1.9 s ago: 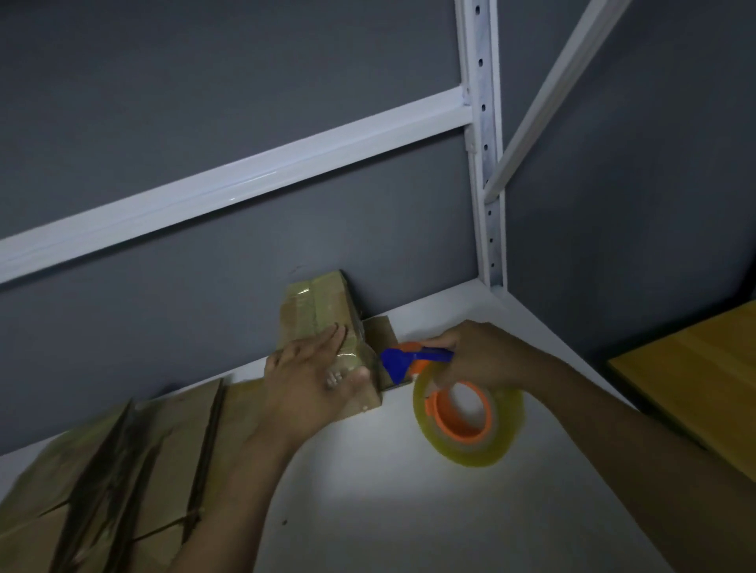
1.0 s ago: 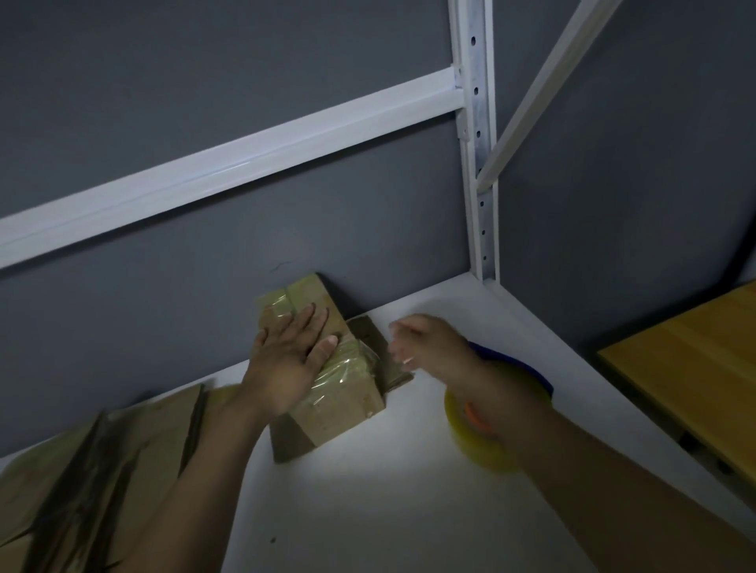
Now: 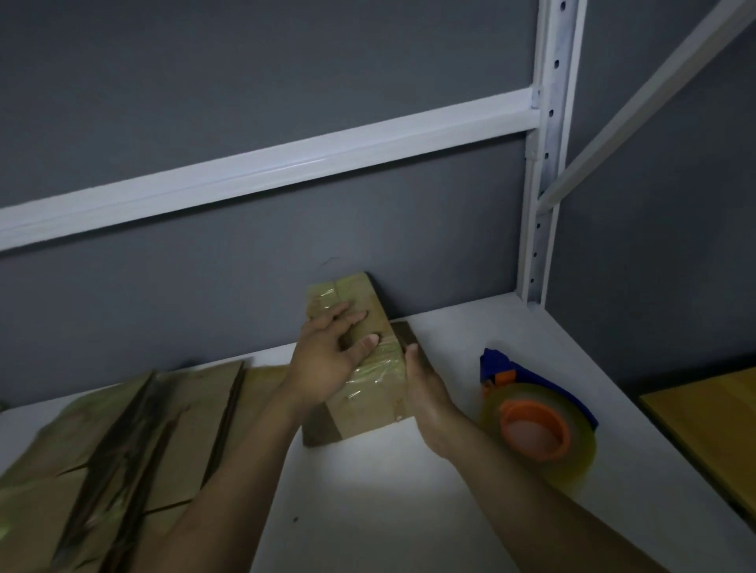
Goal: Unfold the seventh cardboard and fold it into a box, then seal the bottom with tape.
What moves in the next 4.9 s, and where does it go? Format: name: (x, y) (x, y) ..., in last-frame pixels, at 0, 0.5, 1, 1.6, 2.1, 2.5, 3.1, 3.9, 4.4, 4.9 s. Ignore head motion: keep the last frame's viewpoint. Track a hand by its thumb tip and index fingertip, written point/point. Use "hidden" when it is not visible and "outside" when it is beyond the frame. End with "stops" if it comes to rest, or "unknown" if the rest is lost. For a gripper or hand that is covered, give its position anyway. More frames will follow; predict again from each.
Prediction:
brown cardboard box with white label: (358, 357) (353, 361) (348, 357) (352, 359) (363, 374) (362, 395) (357, 397) (339, 384) (329, 351) (330, 408)
left hand: (372, 332)/(367, 308) (318, 378)/(330, 348) (338, 381)/(328, 363) (335, 383)/(335, 344) (330, 311)/(302, 288) (303, 350)/(270, 332) (311, 363)/(299, 331) (289, 394)/(265, 352) (288, 397)/(242, 363) (228, 417)/(247, 417)
right hand: (409, 341)/(378, 366) (399, 380)/(373, 334) (368, 367)/(376, 349) (387, 368)/(368, 345) (427, 358)/(404, 347) (403, 321)/(396, 304) (387, 339)/(387, 311) (403, 306)/(412, 346) (396, 391)/(416, 333) (421, 368)/(409, 375)

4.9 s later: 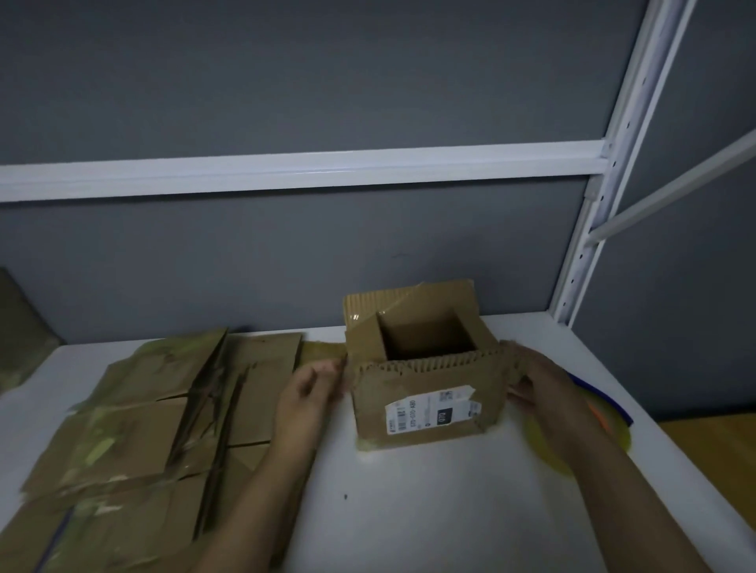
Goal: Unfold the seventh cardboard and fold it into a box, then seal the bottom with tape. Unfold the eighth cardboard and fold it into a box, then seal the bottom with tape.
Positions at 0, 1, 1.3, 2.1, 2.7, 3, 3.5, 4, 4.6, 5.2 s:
brown cardboard box with white label: (423, 372) (407, 365) (405, 365) (238, 342) (94, 366) (70, 365) (98, 347) (95, 344) (69, 336) (69, 336)
small cardboard box with yellow tape: (134, 408) (134, 408) (134, 408) (134, 408) (134, 408) (134, 408) (134, 408) (134, 408) (149, 410) (157, 349)
left hand: (335, 367)/(349, 370) (375, 396)/(356, 328) (391, 392)/(369, 370) (34, 418)/(14, 387) outside outside outside outside (91, 419)/(102, 417) (88, 336)/(101, 336)
right hand: (505, 350)/(489, 356) (490, 382)/(485, 344) (495, 357)/(503, 337) (254, 340)/(239, 359) (29, 323)/(36, 328) (18, 297)/(9, 311) outside/(25, 300) outside/(27, 347) (121, 448)/(170, 393) (134, 371)/(171, 335)

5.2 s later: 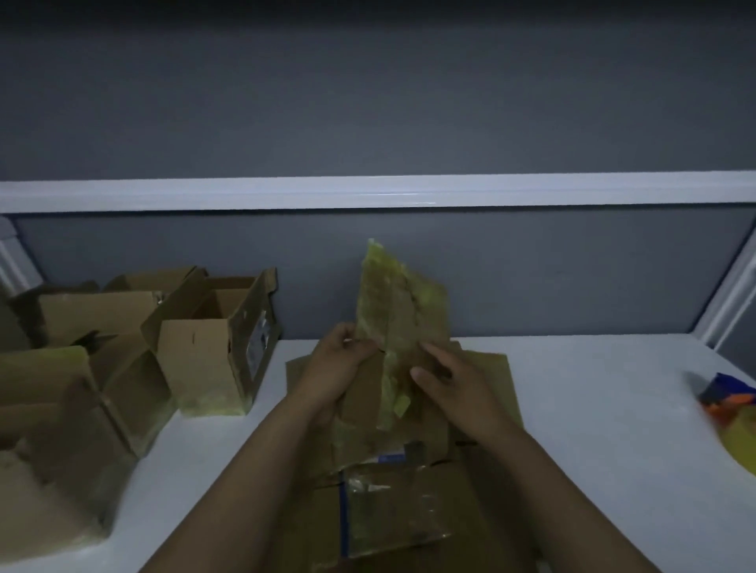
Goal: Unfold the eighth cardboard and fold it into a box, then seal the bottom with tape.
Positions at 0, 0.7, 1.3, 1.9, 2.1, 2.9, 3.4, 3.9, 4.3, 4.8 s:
small cardboard box with yellow tape: (399, 348) (628, 361) (656, 375) (644, 363) (649, 366) (633, 364) (635, 376) (632, 382) (633, 394) (645, 393)
blue and orange tape dispenser: (735, 417) (735, 417) (735, 417) (735, 417) (735, 417) (735, 417) (735, 417) (735, 417) (735, 417) outside
left hand: (383, 333)/(379, 334) (611, 330)/(611, 337) (625, 346)/(637, 354) (589, 332)/(552, 293) (591, 337)/(597, 304) (624, 342)/(593, 314) (614, 337)/(554, 312) (644, 386)/(593, 336) (660, 386)/(602, 368) (682, 394)/(613, 349)
right hand: (413, 368)/(420, 337) (637, 316)/(594, 329) (648, 346)/(639, 324) (695, 327)/(668, 306) (686, 338)/(681, 338) (665, 350)/(663, 335) (670, 369)/(656, 332) (652, 382)/(632, 346) (666, 385)/(624, 356) outside

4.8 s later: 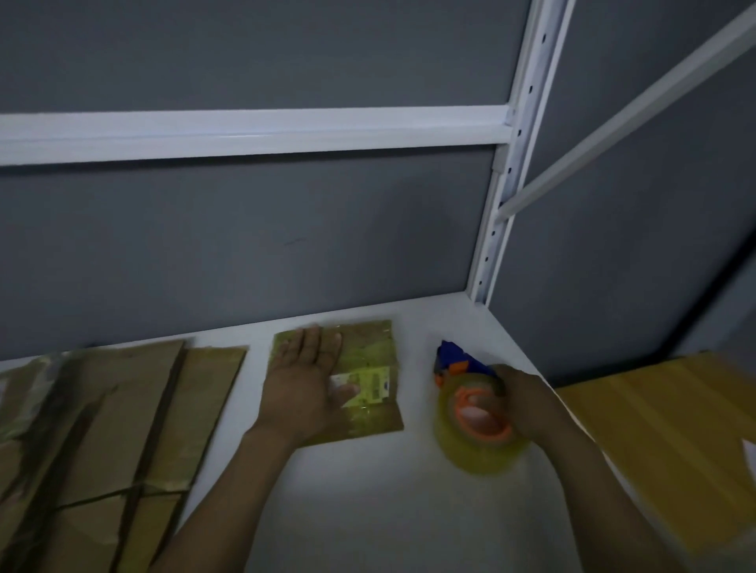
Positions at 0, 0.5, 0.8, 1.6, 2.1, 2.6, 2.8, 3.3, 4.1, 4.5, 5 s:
small cardboard box with yellow tape: (343, 382) (345, 386) (341, 384) (365, 384) (365, 384) (365, 384) (365, 384) (364, 384) (346, 385) (348, 385) (321, 376)
blue and orange tape dispenser: (476, 409) (423, 307) (383, 295) (366, 300) (402, 305) (375, 316) (369, 318) (372, 322) (429, 331) (426, 338) (424, 350)
left hand: (359, 382)/(334, 328) (368, 378)/(339, 342) (343, 327)/(353, 327) (281, 300)/(289, 305) (314, 322)/(313, 329) (304, 328)/(307, 350) (301, 338)/(306, 357) (343, 386)/(339, 349) (327, 396)/(319, 318) (369, 397)/(353, 326) (329, 370)/(335, 319)
right hand: (474, 392)/(481, 382) (432, 301)/(444, 285) (401, 300)/(408, 266) (383, 313)/(378, 253) (406, 315)/(373, 274) (354, 321)/(342, 303) (351, 320)/(338, 303) (347, 323)/(343, 299) (405, 335)/(389, 310) (394, 341)/(384, 315) (397, 339)/(390, 313)

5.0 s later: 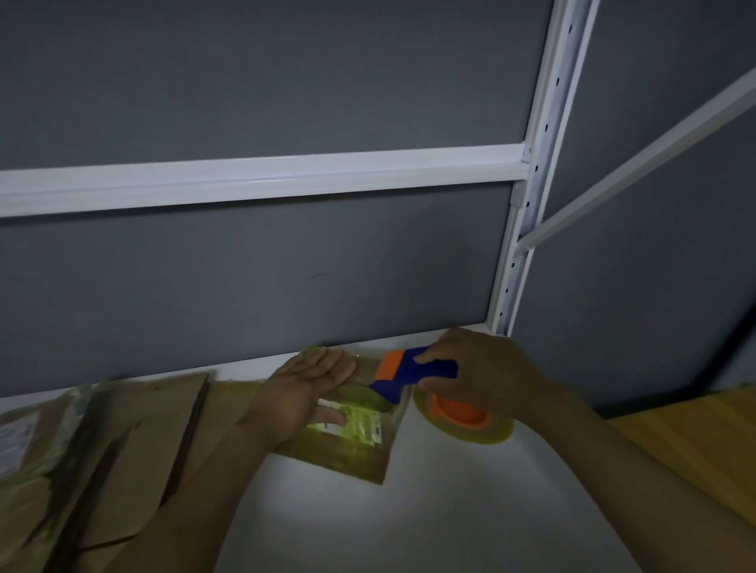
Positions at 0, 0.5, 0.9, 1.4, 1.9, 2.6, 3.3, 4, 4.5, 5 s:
small cardboard box with yellow tape: (343, 416) (335, 410) (346, 410) (347, 410) (345, 425) (350, 432) (341, 435) (363, 389) (367, 372) (367, 372)
blue and orange tape dispenser: (449, 393) (451, 411) (494, 431) (479, 433) (505, 418) (493, 432) (493, 432) (478, 434) (465, 392) (440, 400)
left hand: (349, 408)/(355, 355) (380, 417)/(378, 358) (382, 428)/(376, 363) (390, 429)/(378, 364) (402, 441)/(377, 362) (394, 446)/(380, 368) (330, 446)/(315, 371) (359, 420)/(350, 373) (446, 404)/(435, 393) (376, 334)/(404, 352)
right hand: (419, 379)/(412, 350) (429, 402)/(424, 370) (473, 437)/(464, 394) (451, 421)/(447, 392) (491, 368)/(492, 366) (399, 395)/(394, 385) (388, 382)/(387, 392) (458, 408)/(467, 365) (480, 383)/(491, 374) (433, 402)/(444, 322)

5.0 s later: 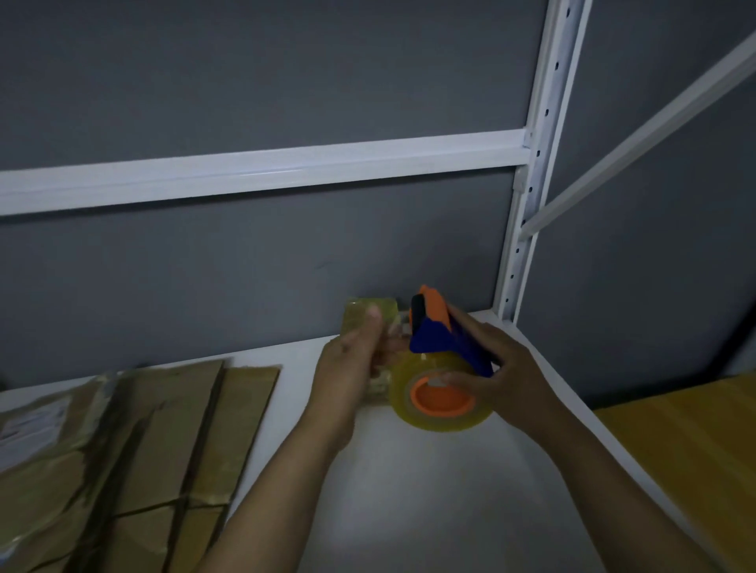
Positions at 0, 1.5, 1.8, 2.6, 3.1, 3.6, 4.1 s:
small cardboard box with yellow tape: (372, 343) (358, 347) (363, 351) (363, 353) (364, 360) (376, 380) (369, 366)
blue and orange tape dispenser: (442, 369) (434, 378) (454, 381) (468, 395) (486, 399) (500, 419) (503, 398)
left hand: (381, 309)/(408, 329) (380, 419)/(371, 345) (376, 417)/(371, 352) (390, 419)/(375, 354) (404, 416)/(377, 356) (388, 367)/(376, 343) (386, 376)/(372, 336)
right hand: (437, 375)/(446, 300) (414, 382)/(399, 334) (440, 388)/(421, 340) (439, 386)/(423, 365) (461, 387)/(443, 352) (490, 398)/(480, 385) (485, 384)/(470, 342)

